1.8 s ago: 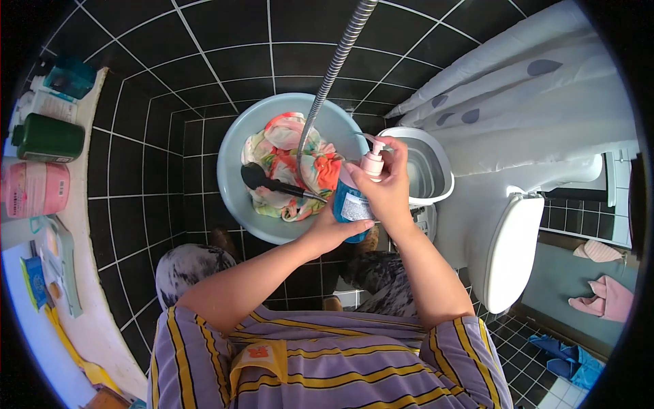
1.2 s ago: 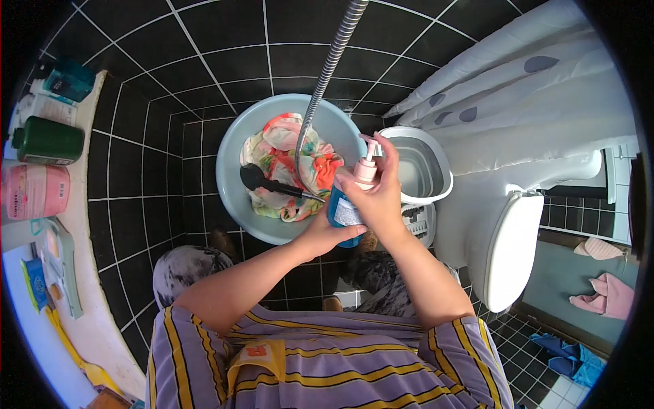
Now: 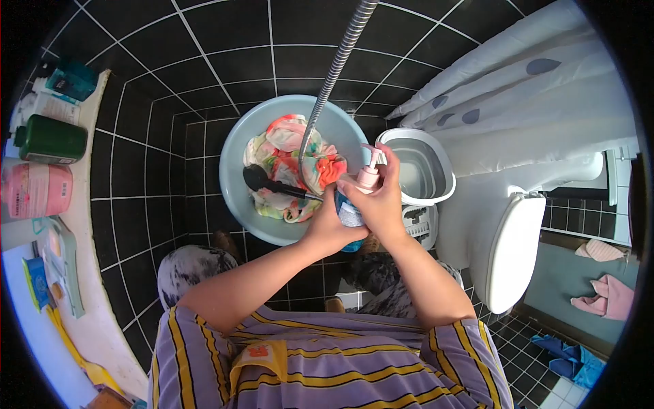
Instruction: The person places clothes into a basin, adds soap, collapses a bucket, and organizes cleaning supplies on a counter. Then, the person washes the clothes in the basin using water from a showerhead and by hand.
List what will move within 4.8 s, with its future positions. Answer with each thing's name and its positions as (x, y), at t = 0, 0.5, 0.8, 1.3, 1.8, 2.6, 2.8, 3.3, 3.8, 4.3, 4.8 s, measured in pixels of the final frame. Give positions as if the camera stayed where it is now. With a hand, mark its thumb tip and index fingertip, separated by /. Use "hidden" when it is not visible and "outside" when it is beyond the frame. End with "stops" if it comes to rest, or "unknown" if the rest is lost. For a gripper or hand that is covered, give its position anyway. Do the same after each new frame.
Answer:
pink-topped pump bottle of blue detergent: (356, 202) (357, 207) (358, 209) (360, 210) (360, 209) (366, 224) (365, 224) (363, 208) (364, 212) (361, 214) (359, 214)
left hand: (368, 227)/(346, 182) (373, 233)/(349, 184) (372, 234)/(352, 187) (375, 237)/(355, 190) (376, 236)/(356, 191) (379, 251)/(364, 205) (376, 251)/(364, 206) (375, 236)/(358, 192) (374, 241)/(357, 197) (373, 240)/(352, 197) (374, 240)/(346, 198)
right hand: (344, 185)/(375, 151) (344, 190)/(374, 158) (348, 190)/(378, 160) (349, 193)/(378, 163) (347, 194)/(378, 158) (355, 207)/(383, 177) (354, 208)/(385, 177) (349, 197)/(385, 160) (350, 201)/(385, 164) (347, 204)/(376, 166) (346, 204)/(374, 166)

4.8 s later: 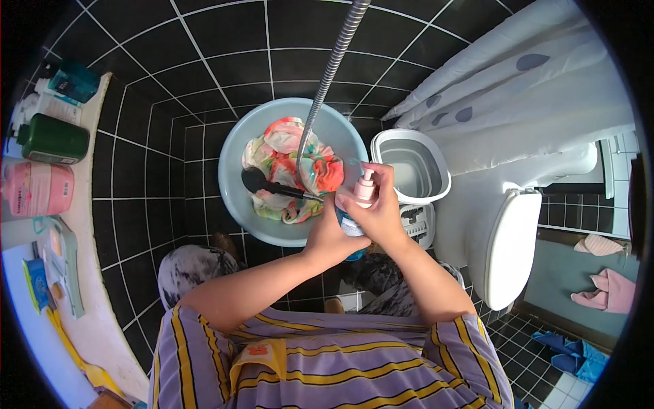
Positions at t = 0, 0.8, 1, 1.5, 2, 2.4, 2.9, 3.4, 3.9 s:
pink-topped pump bottle of blue detergent: (355, 211) (352, 210) (353, 209) (353, 209) (353, 208) (352, 210) (351, 206) (353, 203) (315, 208)
left hand: (370, 236)/(342, 196) (369, 237)/(339, 194) (368, 236)/(339, 194) (367, 240)/(341, 197) (368, 239)/(343, 190) (368, 241)/(342, 192) (365, 239)/(340, 188) (366, 233)/(337, 178) (331, 246)/(290, 170)
right hand: (342, 201)/(368, 163) (337, 202)/(364, 164) (337, 202)/(363, 164) (337, 205)/(366, 165) (338, 206)/(367, 167) (334, 209)/(366, 172) (334, 207)/(366, 167) (348, 219)/(389, 151) (306, 261)/(325, 182)

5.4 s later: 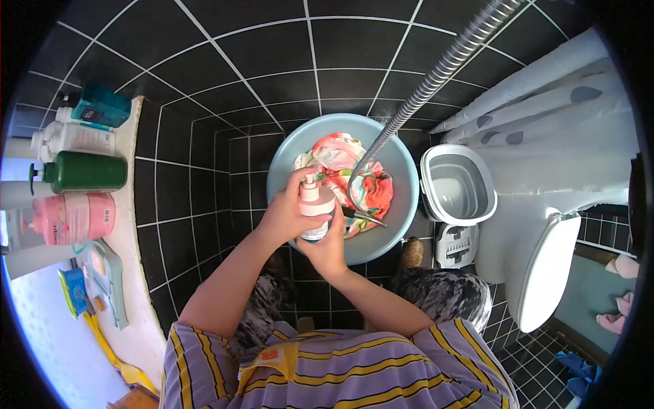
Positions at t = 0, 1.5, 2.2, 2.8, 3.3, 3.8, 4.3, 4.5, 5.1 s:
pink-topped pump bottle of blue detergent: (316, 209) (325, 222) (319, 201) (343, 189) (351, 197) (350, 199) (348, 202) (347, 205) (268, 295)
left hand: (325, 221)/(313, 168) (315, 270)/(316, 204) (342, 249)/(319, 183) (361, 240)/(346, 174) (366, 247)/(355, 184) (364, 250)/(353, 186) (361, 250)/(353, 191) (361, 256)/(352, 196) (301, 300)/(254, 228)
right hand: (298, 234)/(334, 195) (312, 274)/(321, 208) (294, 199)/(343, 133) (328, 176)/(367, 125) (336, 180)/(371, 134) (332, 182)/(369, 141) (332, 183)/(366, 145) (334, 190)/(366, 150) (250, 320)/(295, 317)

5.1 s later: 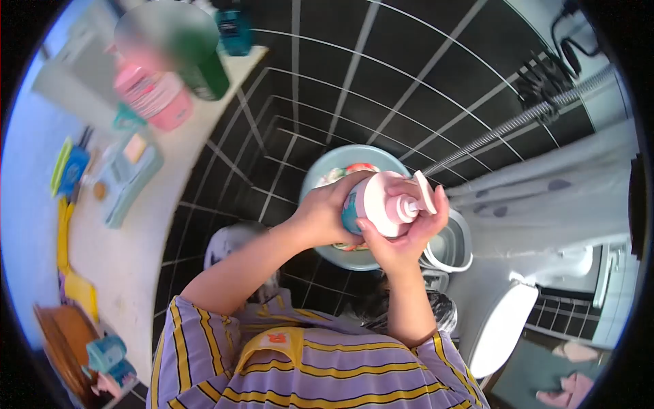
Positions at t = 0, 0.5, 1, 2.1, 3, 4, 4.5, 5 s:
pink-topped pump bottle of blue detergent: (379, 206) (156, 262) (120, 317) (105, 334) stops
light blue double soap box: (127, 176) (127, 176) (127, 176) (127, 176) (131, 192) (125, 175) stops
left hand: (364, 238)/(365, 173) (183, 285)/(142, 244) (135, 319)/(111, 324) (113, 280)/(94, 269) (125, 254)/(115, 247) (125, 231)/(113, 227) (254, 218)/(251, 197) (329, 212)/(324, 205)
right hand: (357, 221)/(441, 185) (142, 304)/(105, 250) (123, 345)/(91, 318) (122, 248)/(107, 237) (141, 207)/(125, 195) (139, 203)/(127, 182) (290, 198)/(288, 178) (351, 225)/(349, 212)

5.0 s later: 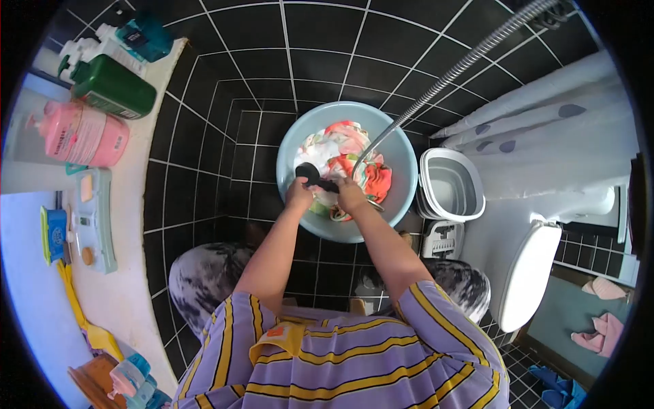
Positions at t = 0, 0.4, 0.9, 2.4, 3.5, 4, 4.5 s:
black showerhead with metal hose: (314, 178) (316, 174) (336, 184) (326, 190) (331, 193) stops
grey and white collapsible bucket: (451, 185) (451, 185) (451, 185) (451, 185) (444, 202) (453, 203) (474, 193)
left hand: (312, 187)/(306, 180) (310, 186)/(302, 182) (346, 171)/(351, 166) (339, 187)/(338, 174) (401, 203)/(399, 195) (428, 202)/(412, 198) (486, 214)/(492, 194)
right hand: (341, 193)/(336, 179) (342, 193)/(341, 177) (370, 204)/(368, 192) (401, 171)/(404, 167) (456, 198)/(461, 191) (485, 207)/(482, 207) (489, 217)/(477, 209)

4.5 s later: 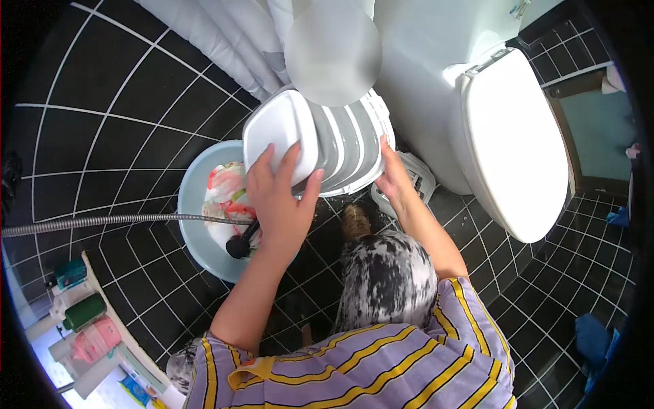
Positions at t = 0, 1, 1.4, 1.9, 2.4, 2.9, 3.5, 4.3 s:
grey and white collapsible bucket: (319, 141) (157, 306) (175, 309) (187, 276) (181, 281) (241, 275) (225, 267) (190, 296)
left hand: (314, 175)/(293, 149) (189, 383)/(149, 355) (199, 357)/(175, 330) (140, 332)/(137, 315) (155, 313)/(158, 288) (209, 286)/(216, 274) (210, 277)/(189, 273) (164, 300)/(194, 280)
right hand: (383, 134)/(368, 134) (207, 284)/(219, 249) (199, 312)/(209, 283) (204, 262)/(206, 253) (199, 279)/(206, 240) (247, 283)/(260, 235) (242, 280)/(251, 225) (222, 305)/(198, 284)

